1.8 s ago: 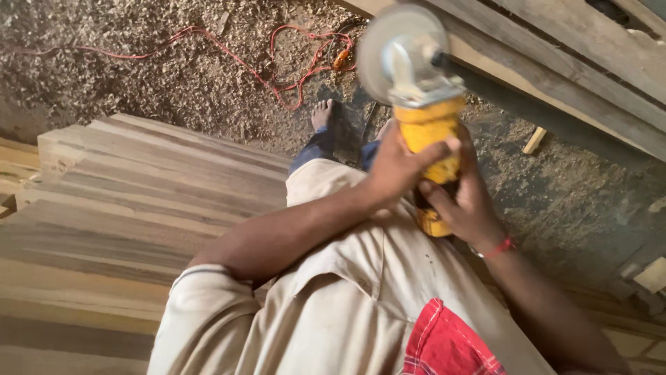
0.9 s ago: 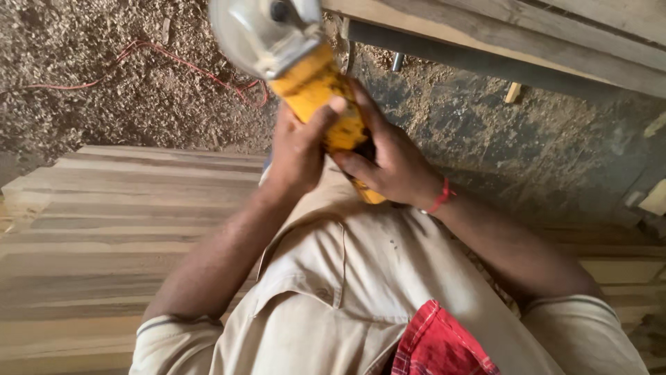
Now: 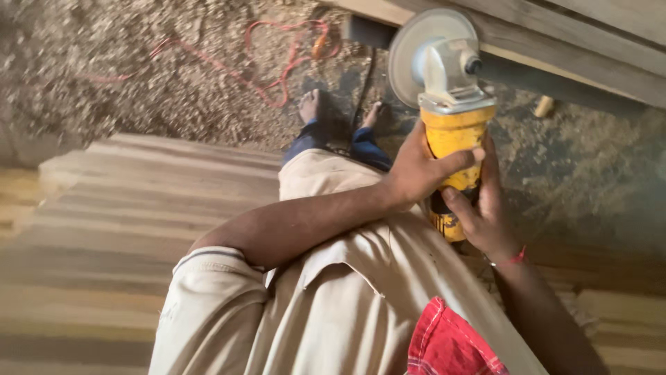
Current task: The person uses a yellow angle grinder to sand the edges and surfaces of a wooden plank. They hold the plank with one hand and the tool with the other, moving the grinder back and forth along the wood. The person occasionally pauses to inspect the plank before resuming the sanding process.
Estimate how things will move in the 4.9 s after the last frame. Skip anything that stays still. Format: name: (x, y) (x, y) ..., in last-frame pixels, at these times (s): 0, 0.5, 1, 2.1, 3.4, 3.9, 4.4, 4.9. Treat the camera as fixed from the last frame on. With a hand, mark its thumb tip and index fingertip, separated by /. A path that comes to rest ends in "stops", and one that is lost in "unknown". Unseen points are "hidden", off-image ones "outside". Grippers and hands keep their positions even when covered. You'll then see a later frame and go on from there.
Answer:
yellow angle grinder: (455, 127) (146, 32) (296, 61) outside outside outside outside outside
left hand: (473, 155)/(460, 118) (182, 57)/(193, 32) (321, 71)/(312, 35) outside outside outside outside outside
right hand: (445, 188)/(478, 131) (219, 116)/(211, 22) (321, 125)/(318, 56) outside outside outside outside outside

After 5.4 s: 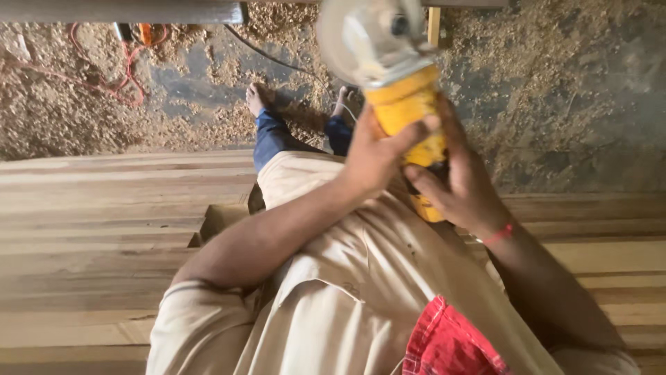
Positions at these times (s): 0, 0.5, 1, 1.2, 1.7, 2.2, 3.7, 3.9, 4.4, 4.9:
yellow angle grinder: (403, 100) (241, 68) (486, 97) (576, 95) (436, 106) (584, 114) (333, 89) (441, 101) (578, 112) (383, 96)
left hand: (429, 125)/(422, 91) (277, 97)/(281, 70) (510, 128)/(506, 96) (590, 136)/(566, 100) (461, 134)/(461, 108) (596, 151)/(570, 111) (356, 122)/(363, 95) (458, 135)/(461, 109) (591, 156)/(562, 111) (408, 127)/(399, 84)
right hand: (409, 167)/(443, 95) (291, 151)/(293, 56) (484, 168)/(527, 99) (553, 171)/(604, 109) (443, 174)/(484, 107) (549, 180)/(603, 128) (345, 167)/(377, 93) (431, 172)/(475, 109) (533, 182)/(591, 137) (377, 163)/(406, 94)

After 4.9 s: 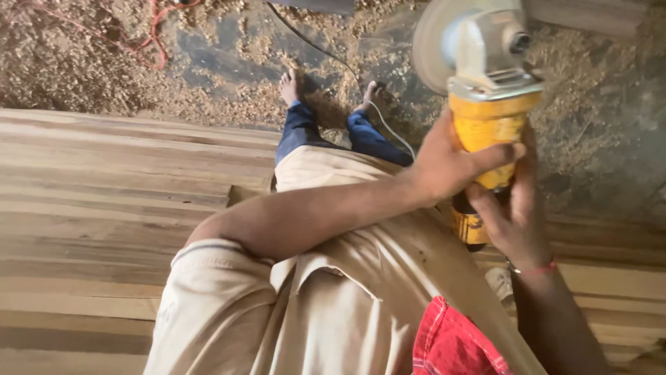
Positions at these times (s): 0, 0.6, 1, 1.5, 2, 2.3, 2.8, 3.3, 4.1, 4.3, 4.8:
yellow angle grinder: (489, 119) (181, 48) (363, 87) (663, 128) (582, 117) (367, 68) outside outside (200, 56) (351, 84) (613, 113)
left hand: (514, 154)/(502, 108) (232, 82)/(238, 56) (396, 120)/(398, 96) outside/(655, 133) (603, 150)/(581, 102) (399, 97)/(387, 51) outside outside (217, 90)/(230, 57) (369, 120)/(375, 81) (627, 158)/(610, 128)
right hand: (470, 184)/(517, 122) (242, 141)/(246, 43) (372, 161)/(411, 88) (617, 194)/outside (551, 184)/(608, 129) (375, 147)/(389, 72) outside outside (212, 140)/(229, 51) (333, 157)/(375, 85) (568, 173)/(620, 127)

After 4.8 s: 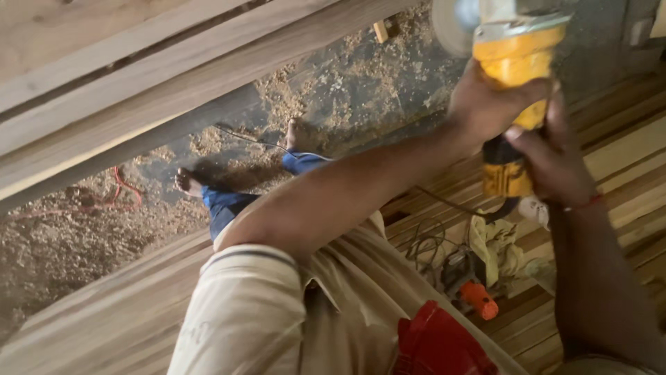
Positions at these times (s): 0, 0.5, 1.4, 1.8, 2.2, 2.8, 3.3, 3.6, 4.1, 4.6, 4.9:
yellow angle grinder: (515, 60) (517, 64) outside outside outside outside outside outside outside outside outside
left hand: (551, 89)/(523, 67) (550, 94)/(519, 63) outside outside outside outside outside outside outside outside outside
right hand: (510, 130)/(528, 68) (509, 138)/(526, 87) outside outside outside outside outside outside outside outside outside

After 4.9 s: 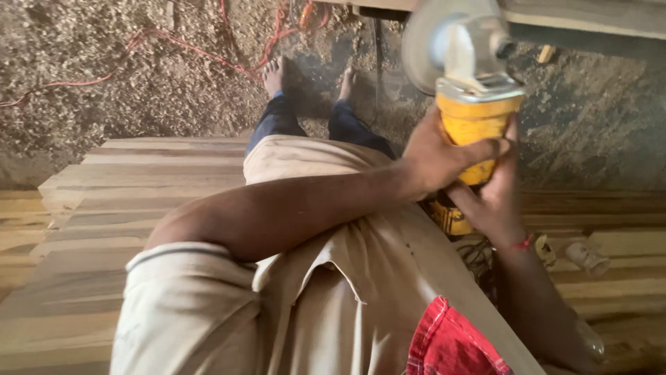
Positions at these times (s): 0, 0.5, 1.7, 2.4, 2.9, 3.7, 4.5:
yellow angle grinder: (476, 120) (326, 103) (455, 125) (423, 122) (133, 97) (368, 115) (466, 127)
left hand: (496, 148)/(477, 108) (351, 122)/(343, 87) (483, 148)/(477, 119) (451, 146)/(437, 104) (184, 119)/(188, 87) (399, 138)/(394, 108) (487, 157)/(468, 112)
right hand: (440, 175)/(502, 106) (329, 170)/(338, 78) (434, 185)/(494, 107) (410, 184)/(454, 100) (210, 179)/(161, 63) (374, 172)/(405, 88) (447, 176)/(489, 115)

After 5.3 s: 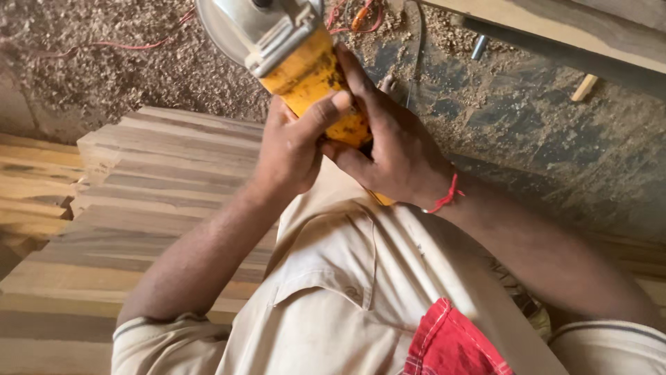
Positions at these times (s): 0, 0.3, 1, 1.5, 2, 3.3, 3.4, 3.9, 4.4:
yellow angle grinder: (305, 75) (398, 94) (558, 138) (547, 142) (284, 69) outside outside (659, 123) outside
left hand: (338, 102)/(342, 81) (429, 121)/(428, 94) (581, 171)/(566, 134) (568, 170)/(548, 129) (329, 97)/(327, 67) outside outside outside/(651, 122) outside
right hand: (332, 150)/(351, 45) (402, 159)/(446, 72) (531, 186)/(602, 133) (521, 189)/(587, 129) (322, 145)/(339, 44) outside outside (629, 186)/outside outside

